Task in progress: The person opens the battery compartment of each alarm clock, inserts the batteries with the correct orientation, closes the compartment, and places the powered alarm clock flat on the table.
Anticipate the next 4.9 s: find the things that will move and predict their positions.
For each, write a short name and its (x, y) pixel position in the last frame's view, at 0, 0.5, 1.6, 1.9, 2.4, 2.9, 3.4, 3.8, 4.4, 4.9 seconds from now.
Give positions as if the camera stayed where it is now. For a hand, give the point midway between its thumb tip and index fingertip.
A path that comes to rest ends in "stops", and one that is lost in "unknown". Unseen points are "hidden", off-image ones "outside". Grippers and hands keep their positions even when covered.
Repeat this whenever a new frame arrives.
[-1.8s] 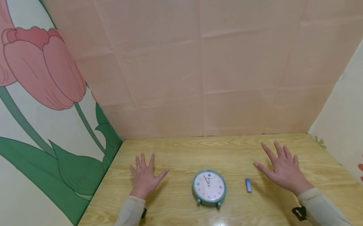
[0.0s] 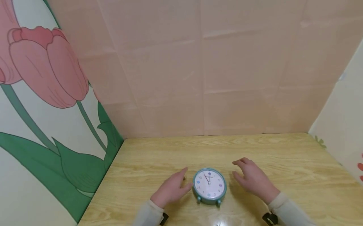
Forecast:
teal round alarm clock: (209, 186) (209, 186) (210, 185) (210, 184) (211, 182) (211, 179) (213, 178) (212, 177) (212, 178) (211, 180)
left hand: (197, 176) (204, 180) (210, 191) (210, 189) (212, 188) (213, 186) (215, 187) (216, 188) (217, 178) (217, 172)
right hand: (240, 168) (234, 179) (233, 186) (232, 180) (232, 175) (232, 171) (231, 171) (229, 169) (226, 169) (222, 172)

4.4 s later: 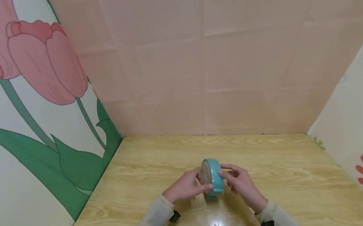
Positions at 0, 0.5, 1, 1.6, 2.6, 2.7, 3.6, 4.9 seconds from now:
teal round alarm clock: (212, 178) (210, 179) (207, 178) (204, 178) (204, 177) (205, 177) (210, 177) (208, 176)
left hand: (217, 177) (216, 172) (212, 171) (207, 171) stops
right hand: (225, 169) (221, 171) (220, 176) (220, 182) (221, 182) (222, 182) (226, 177) (217, 181)

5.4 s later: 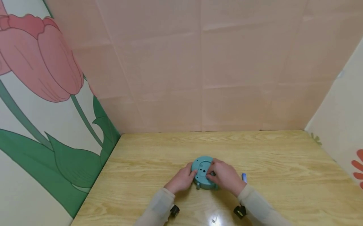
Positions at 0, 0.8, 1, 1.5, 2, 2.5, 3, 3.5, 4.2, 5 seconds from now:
teal battery cover: (204, 175) (204, 175) (204, 175) (204, 175) (204, 175) (204, 175) (203, 174) (204, 174) (216, 168) (228, 168)
right hand: (213, 177) (216, 178) (216, 178) (217, 178) (218, 178) (215, 177) (214, 177) (213, 176) (221, 171) (237, 169)

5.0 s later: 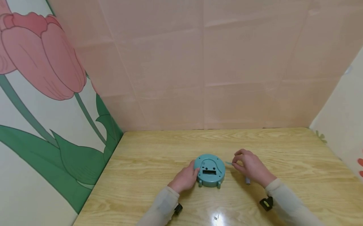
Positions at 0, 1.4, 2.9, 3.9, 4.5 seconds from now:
blue AA battery: (248, 180) (248, 180) (244, 178) (238, 177) (238, 175)
right hand: (240, 165) (241, 168) (252, 172) (245, 178) (241, 176)

